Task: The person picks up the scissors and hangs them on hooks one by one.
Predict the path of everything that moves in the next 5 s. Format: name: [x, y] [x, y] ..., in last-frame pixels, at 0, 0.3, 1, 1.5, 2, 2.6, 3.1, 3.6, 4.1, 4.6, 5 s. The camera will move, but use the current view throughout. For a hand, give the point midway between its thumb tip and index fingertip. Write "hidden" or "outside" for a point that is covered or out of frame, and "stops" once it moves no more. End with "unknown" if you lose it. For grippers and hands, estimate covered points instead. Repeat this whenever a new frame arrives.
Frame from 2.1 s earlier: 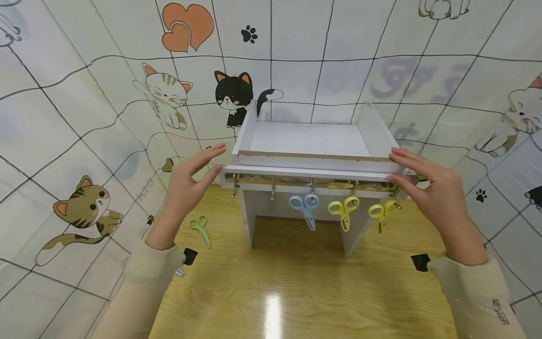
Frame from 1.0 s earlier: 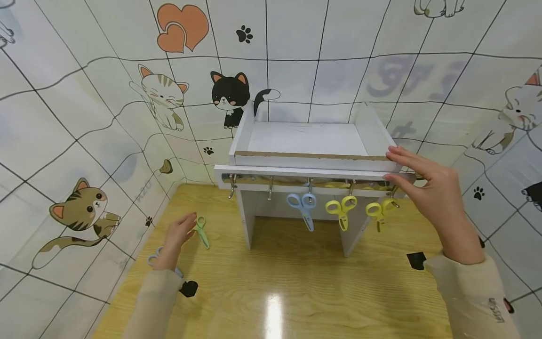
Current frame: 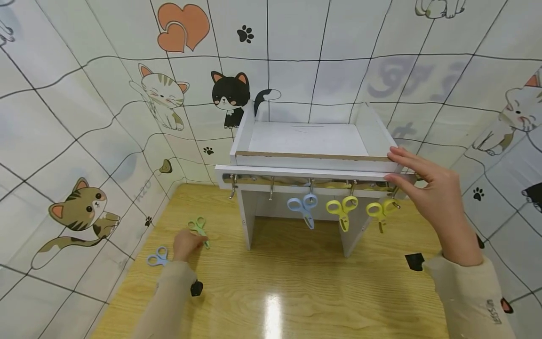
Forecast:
green scissors: [201, 231] [200, 230] [199, 228] [204, 226] [206, 224] [201, 196] [202, 176] [203, 169] [223, 182] [250, 201] [261, 206]
left hand: [207, 243] [208, 244] [209, 241] [207, 241] [211, 239] [207, 211] [210, 196] [212, 194] [226, 211] [244, 227] [252, 231]

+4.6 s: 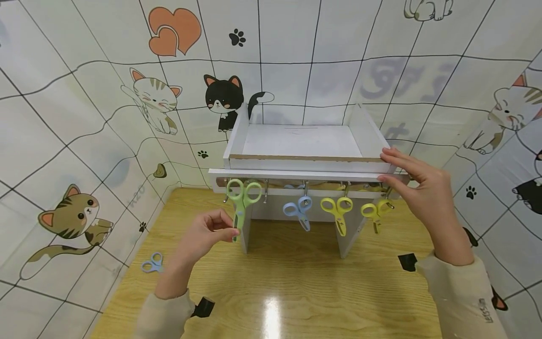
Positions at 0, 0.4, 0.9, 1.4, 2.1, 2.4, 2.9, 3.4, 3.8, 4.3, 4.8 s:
green scissors: [241, 204] [253, 209] [253, 211] [262, 210] stops
left hand: [239, 231] [247, 234] [246, 234] [238, 237] [192, 239] [174, 246] [161, 257] [163, 269] [166, 277] [167, 274] [168, 271]

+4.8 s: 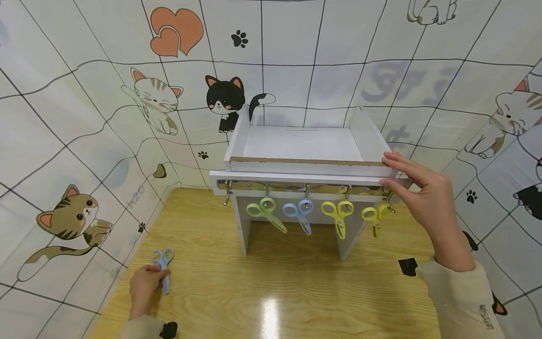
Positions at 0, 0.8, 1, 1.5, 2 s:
light blue scissors: [164, 267] [166, 236] [165, 226] [183, 213] hidden
left hand: [167, 272] [170, 238] [171, 230] [187, 222] unknown

